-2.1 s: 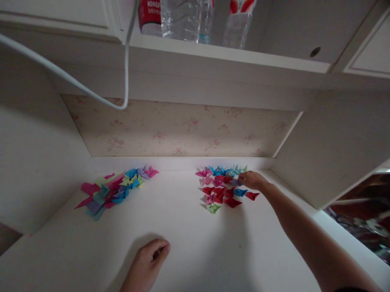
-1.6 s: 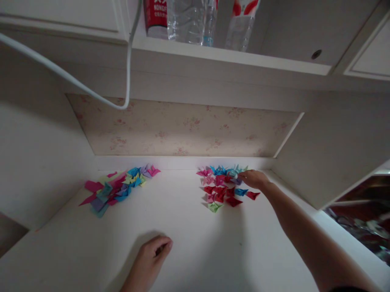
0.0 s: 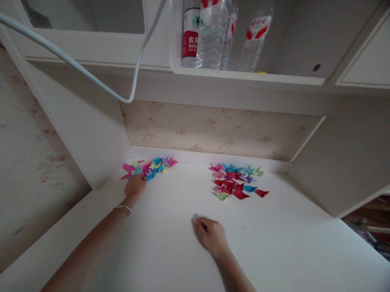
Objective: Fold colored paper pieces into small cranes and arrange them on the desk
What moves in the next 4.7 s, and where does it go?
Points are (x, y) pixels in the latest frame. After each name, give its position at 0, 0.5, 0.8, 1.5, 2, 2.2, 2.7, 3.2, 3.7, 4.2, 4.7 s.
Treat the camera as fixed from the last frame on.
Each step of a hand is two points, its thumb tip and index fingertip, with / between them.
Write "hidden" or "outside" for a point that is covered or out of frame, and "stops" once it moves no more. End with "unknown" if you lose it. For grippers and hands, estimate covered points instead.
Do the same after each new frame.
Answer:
bright blue paper crane: (150, 175) (151, 183) (161, 189) (189, 208) (191, 207) stops
right hand: (198, 222)/(195, 227) (199, 222)/(195, 227) (200, 212)/(196, 213) (198, 204)/(194, 206) (202, 203)/(198, 206) stops

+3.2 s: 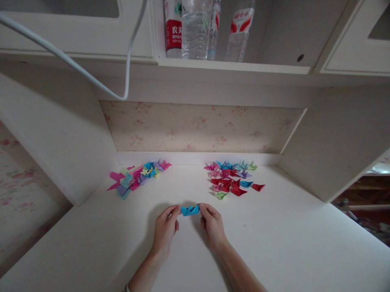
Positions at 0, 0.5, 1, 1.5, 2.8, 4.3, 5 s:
bright blue paper crane: (190, 210) (190, 210) (191, 211) (191, 211) (258, 198) (250, 192) (250, 192)
left hand: (181, 207)/(182, 207) (182, 207)/(182, 208) (182, 208)/(183, 210) (183, 208)/(184, 210) (249, 190)/(249, 194) (218, 187)/(220, 191) (164, 212)/(160, 221)

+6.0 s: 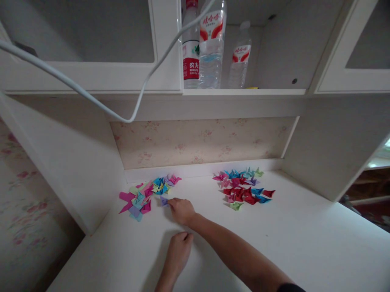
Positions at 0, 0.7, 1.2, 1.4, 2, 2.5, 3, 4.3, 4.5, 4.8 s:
lavender paper crane: (164, 201) (210, 223) (211, 224) (210, 223) (213, 222) (213, 221) (211, 220) (213, 222) (215, 225) (228, 218)
left hand: (189, 235)/(190, 247) (198, 221)/(200, 229) (203, 224)/(204, 223) (204, 223)/(204, 223) (206, 224)/(206, 224) (205, 225)/(206, 224) (204, 224)/(205, 225) (205, 225)/(205, 225) (208, 228)/(208, 228) (210, 230)/(211, 233)
right hand: (172, 207)/(169, 205) (219, 222)/(216, 219) (219, 222)/(216, 219) (217, 223)/(213, 226) (219, 220)/(214, 225) (219, 220)/(215, 223) (218, 221)/(216, 228) (221, 219)/(217, 222) (222, 217)/(219, 224) (236, 213)/(234, 220)

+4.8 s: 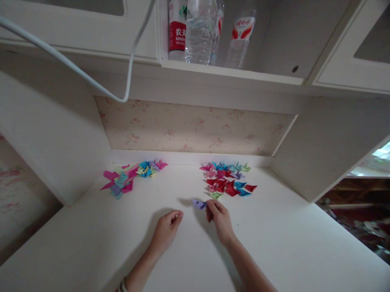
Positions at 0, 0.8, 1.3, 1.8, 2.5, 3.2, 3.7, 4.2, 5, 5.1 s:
lavender paper crane: (200, 204) (258, 193) (255, 194) stops
magenta paper crane: (127, 187) (127, 187) (127, 187) (127, 187) (128, 186) (186, 217) (185, 216) stops
left hand: (182, 213)/(184, 216) (183, 215)/(185, 221) (184, 217)/(186, 223) (143, 198)/(144, 198) (124, 189)/(126, 188) (179, 214)/(180, 213) (177, 213)/(178, 212) (178, 213)/(178, 213) (176, 210)/(176, 210) (176, 210)/(176, 210)
right hand: (210, 201)/(207, 207) (264, 191)/(262, 193) (262, 192)/(261, 192) (257, 209)/(253, 208) (231, 213)/(228, 214) (193, 212)/(187, 217) (194, 210)/(190, 219) (195, 210)/(191, 221) (193, 212)/(190, 218) (193, 212)/(190, 218)

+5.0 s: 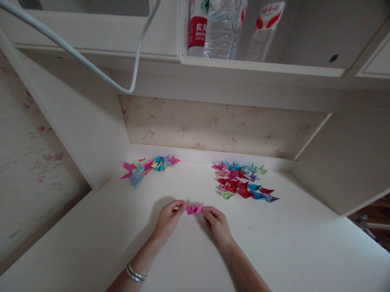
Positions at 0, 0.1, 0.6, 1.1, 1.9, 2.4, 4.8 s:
magenta paper crane: (194, 209) (195, 209) (192, 203) (241, 200) (239, 197) (239, 197) (233, 197)
left hand: (188, 204)/(187, 204) (187, 204)/(187, 204) (185, 202)/(185, 199) (233, 194)/(237, 194) (234, 192)/(232, 196) (228, 192)/(229, 194) (174, 210)/(177, 212)
right hand: (204, 208)/(200, 214) (204, 208)/(200, 214) (204, 208)/(199, 212) (203, 222)/(198, 225) (203, 221)/(198, 219) (203, 222)/(198, 225) (148, 174)/(145, 172)

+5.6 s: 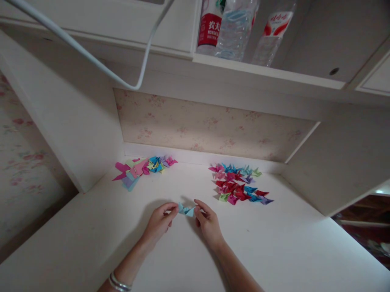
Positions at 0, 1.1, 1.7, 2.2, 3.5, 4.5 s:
left hand: (180, 208)/(180, 207) (181, 209)/(181, 210) (181, 210)/(181, 212) (181, 209)/(181, 210) (183, 213)/(181, 217) (182, 213)/(182, 218)

